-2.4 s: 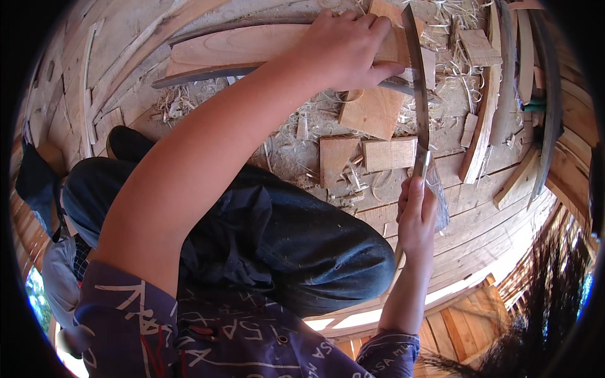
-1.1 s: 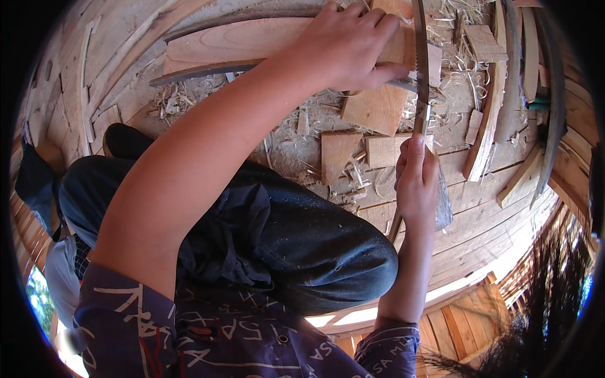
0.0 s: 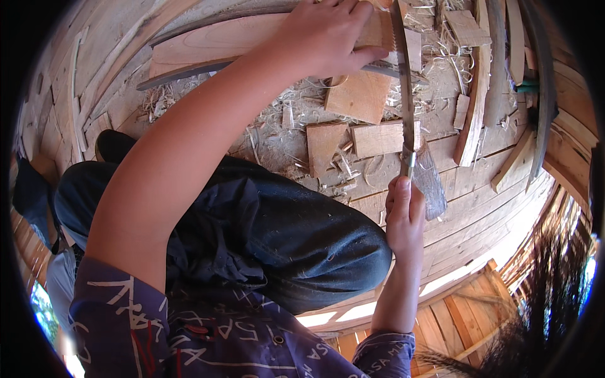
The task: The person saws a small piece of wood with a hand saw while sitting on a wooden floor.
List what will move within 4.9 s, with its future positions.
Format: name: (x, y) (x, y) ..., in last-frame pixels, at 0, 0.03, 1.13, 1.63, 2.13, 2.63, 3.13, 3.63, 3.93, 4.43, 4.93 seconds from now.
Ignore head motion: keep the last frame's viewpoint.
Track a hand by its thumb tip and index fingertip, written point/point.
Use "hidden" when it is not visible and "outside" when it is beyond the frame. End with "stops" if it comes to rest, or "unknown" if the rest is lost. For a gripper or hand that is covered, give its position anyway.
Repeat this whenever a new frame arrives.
hand saw with wooden handle: (408, 137) (408, 129) (406, 70) (409, 73) (417, 91) (416, 126) (414, 129) (413, 118) (412, 70) (413, 75) (417, 105)
right hand: (408, 170)/(390, 195) (407, 164)/(390, 190) (410, 103)/(397, 138) (408, 113)/(392, 146) (414, 131)/(396, 158) (409, 163)/(393, 184) (412, 164)/(393, 186) (410, 153)/(390, 177) (411, 110)/(393, 142) (409, 112)/(394, 141) (411, 139)/(394, 163)

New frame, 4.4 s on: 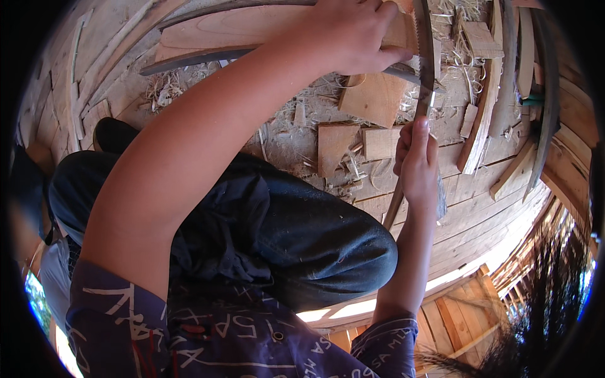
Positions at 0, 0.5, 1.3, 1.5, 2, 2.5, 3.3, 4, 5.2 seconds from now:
hand saw with wooden handle: (427, 80) (428, 110) (428, 87) (425, 141) (425, 133) (421, 88) (424, 151) (426, 57) (431, 215)
small flat wooden block: (398, 31) (396, 28) (395, 30) (394, 28) (396, 27) (395, 38) (395, 33) (398, 37) (393, 48)
left hand: (407, 49)/(379, 6) (406, 49)/(378, 7) (409, 48)/(378, 5) (407, 48)/(377, 5) (407, 50)/(377, 10) (410, 58)/(382, 9) (408, 52)/(380, 4) (410, 52)/(384, 3) (406, 83)/(375, 21)
right hand: (421, 117)/(403, 144) (421, 144)/(402, 166) (424, 127)/(406, 154) (420, 171)/(401, 190) (422, 164)/(400, 184) (423, 123)/(403, 153) (416, 186)/(397, 206) (427, 99)/(408, 131) (415, 266)/(392, 271)

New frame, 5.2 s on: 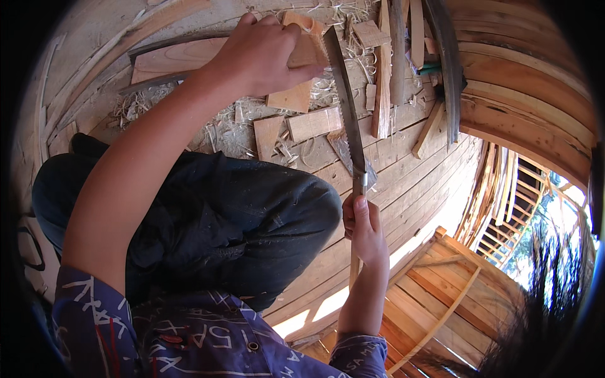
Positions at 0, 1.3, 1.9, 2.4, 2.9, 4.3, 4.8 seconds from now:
hand saw with wooden handle: (357, 156) (347, 172) (342, 168) (341, 166) (341, 169) (342, 169) (353, 178)
small flat wooden block: (302, 51) (227, 104) (214, 97) (221, 98) (222, 103) (247, 149) (238, 142)
left hand: (313, 70)/(291, 37) (219, 134)/(220, 103) (216, 140)/(200, 70) (221, 138)/(211, 70) (222, 141)/(215, 76) (222, 174)/(218, 180) (224, 162)/(198, 157)
right hand: (361, 196)/(346, 216) (316, 212)/(314, 230) (311, 208)/(313, 232) (310, 208)/(312, 229) (309, 210)/(312, 229) (322, 205)/(311, 227) (313, 235)/(317, 223)

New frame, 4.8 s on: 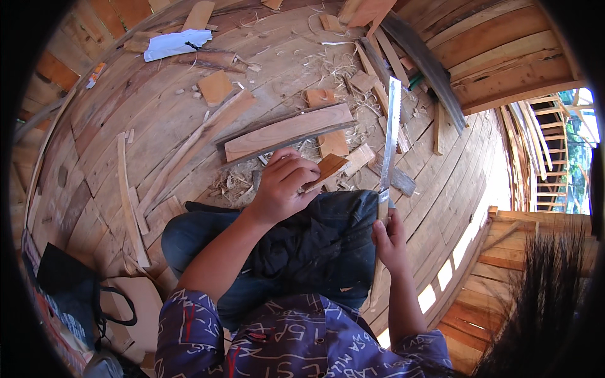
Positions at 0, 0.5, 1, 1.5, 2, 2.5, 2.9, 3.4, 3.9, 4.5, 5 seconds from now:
hand saw with wooden handle: (386, 178) (359, 170) (364, 168) (357, 173) (342, 143) (317, 127) (320, 118) (322, 122) (322, 115) (320, 119) (328, 117)
small flat wooden block: (325, 170) (320, 166) (323, 170) (323, 177) (317, 144) (295, 129) (300, 120) (303, 125) (303, 120) (303, 122) (309, 120)
left hand: (319, 183)/(311, 180) (315, 178)/(307, 175) (320, 181)/(307, 181) (324, 188)/(311, 191) (319, 156)/(308, 155) (296, 132)/(291, 131) (298, 127)/(294, 126) (302, 132)/(297, 131) (305, 126)/(299, 124) (303, 130)/(298, 128) (310, 127)/(304, 125)
right hand: (376, 220)/(377, 214) (365, 217)/(376, 197) (365, 220)/(378, 198) (366, 227)/(376, 204) (363, 184)/(365, 164) (334, 148)/(335, 136) (338, 148)/(345, 144) (342, 147)/(349, 143) (342, 141)/(350, 136) (340, 147)/(347, 142) (347, 144)/(355, 141)

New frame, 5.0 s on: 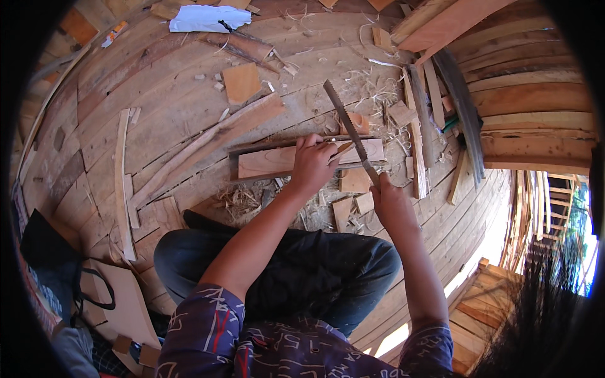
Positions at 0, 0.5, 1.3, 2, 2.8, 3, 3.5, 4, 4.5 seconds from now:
hand saw with wooden handle: (362, 152) (357, 159) (366, 151) (416, 219) (376, 263) (377, 264) (366, 262) (389, 270) (376, 254)
small flat wooden block: (340, 150) (339, 157) (345, 149) (407, 232) (358, 292) (353, 279) (347, 278) (301, 257) (321, 250)
left hand: (339, 158)/(334, 156) (335, 165)/(333, 159) (338, 157)/(334, 153) (386, 240)/(409, 243) (351, 293)/(366, 291) (355, 283)/(359, 270) (352, 281)/(351, 267) (284, 262)/(303, 260) (322, 253)/(320, 239)
right hand: (374, 188)/(383, 186) (368, 193)/(376, 189) (372, 188)/(379, 185) (391, 263)/(401, 257) (369, 307)/(381, 303) (365, 304)/(374, 302) (363, 299)/(372, 298) (381, 307)/(384, 302) (371, 286)/(378, 274)

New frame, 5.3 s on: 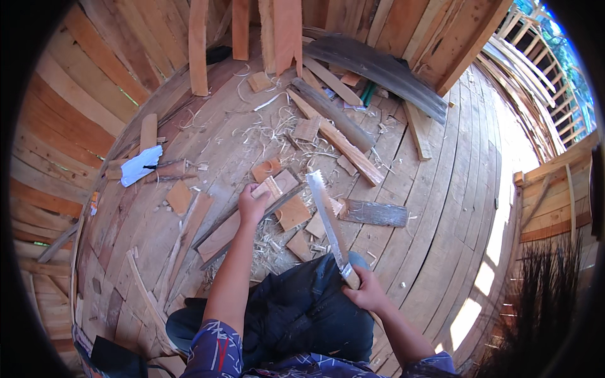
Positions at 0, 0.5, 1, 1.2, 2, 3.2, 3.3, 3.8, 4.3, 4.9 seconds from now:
hand saw with wooden handle: (341, 257) (347, 216) (320, 196) (311, 202) (306, 202) (306, 199) (306, 197) (310, 201) (321, 206) (299, 191)
small flat wooden block: (268, 192) (278, 190) stops
left hand: (269, 192)/(259, 186) (282, 195)/(267, 184) stops
right hand: (345, 289)/(342, 273) (353, 246)/(357, 245) (325, 211)/(332, 216) (320, 214)/(329, 225) (316, 215)/(323, 226) (314, 209)/(325, 221) (315, 208)/(327, 218) (317, 212)/(330, 221) (328, 217)/(340, 226) (308, 202)/(322, 213)

